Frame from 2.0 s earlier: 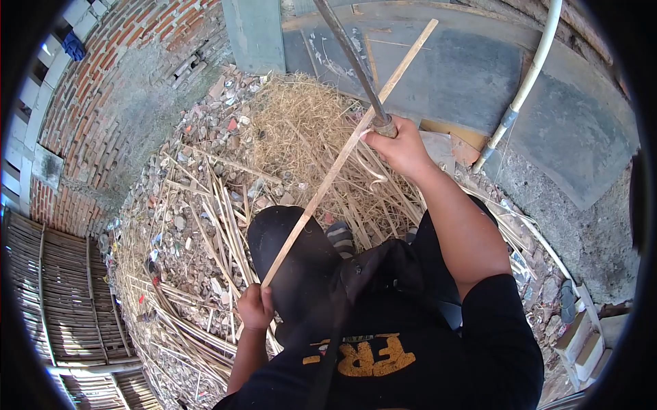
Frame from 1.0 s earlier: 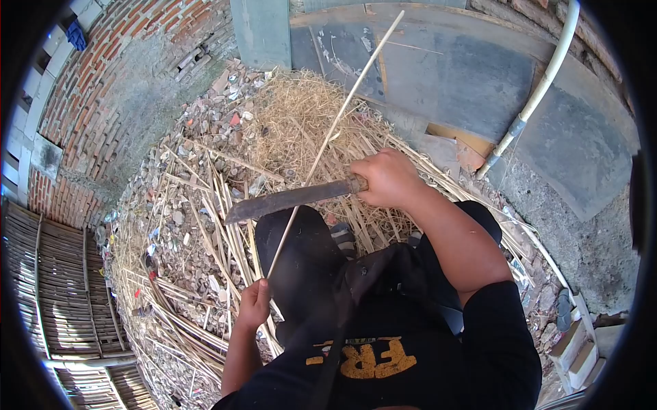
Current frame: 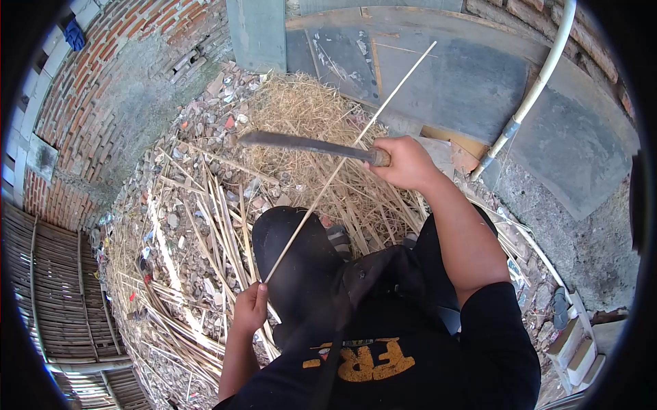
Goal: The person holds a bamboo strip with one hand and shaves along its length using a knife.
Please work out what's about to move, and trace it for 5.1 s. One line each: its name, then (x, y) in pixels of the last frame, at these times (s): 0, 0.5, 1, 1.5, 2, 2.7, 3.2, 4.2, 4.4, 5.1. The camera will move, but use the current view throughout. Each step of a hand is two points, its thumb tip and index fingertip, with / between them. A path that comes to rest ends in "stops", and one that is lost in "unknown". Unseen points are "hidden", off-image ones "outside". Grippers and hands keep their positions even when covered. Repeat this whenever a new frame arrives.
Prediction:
long bamboo strip: (348, 155) (337, 156) (329, 156) (330, 157) (333, 152) (333, 158) (331, 161) (326, 159) (337, 168) (329, 158)
long knife with wooden handle: (316, 147) (314, 179) (311, 158) (323, 144) (305, 186) (312, 170) (318, 147) (328, 133) (305, 194) (305, 180)
left hand: (263, 284)/(264, 299) (265, 284)/(264, 298) (261, 281)/(262, 297) (263, 281)/(261, 296) (265, 280)/(264, 293) (269, 281)/(264, 294) (264, 279)/(262, 293) (257, 276)/(258, 292) (258, 284)/(261, 300) (270, 278)/(260, 286)
right hand: (372, 167)/(374, 153) (375, 186)/(372, 172) (366, 181)/(364, 172) (372, 174)/(372, 163) (366, 191)/(362, 179) (363, 186)/(365, 171) (365, 175)/(369, 166) (368, 166)/(370, 156) (366, 196)/(363, 186) (367, 191)/(360, 183)

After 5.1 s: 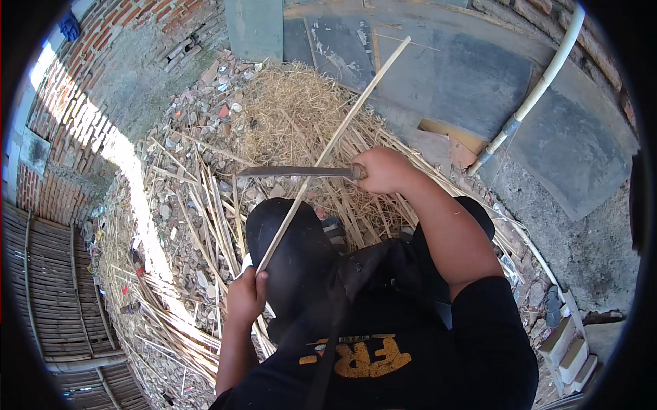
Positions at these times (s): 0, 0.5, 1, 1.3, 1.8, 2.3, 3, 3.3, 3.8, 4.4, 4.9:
long bamboo strip: (327, 149) (344, 161) (340, 157) (345, 155) (326, 144) (331, 151) (324, 144) stops
long knife with wooden handle: (302, 171) (315, 160) (324, 141) (312, 153) (304, 148) (328, 124) (313, 138) (298, 178) stops
right hand: (367, 184)/(359, 175) (376, 175)/(367, 162) (377, 168)/(373, 157) (370, 175)/(366, 165) (357, 176)/(358, 165) (368, 161)/(370, 149) (361, 170)/(363, 159) (360, 186)/(355, 178) (357, 188)/(355, 181) stops

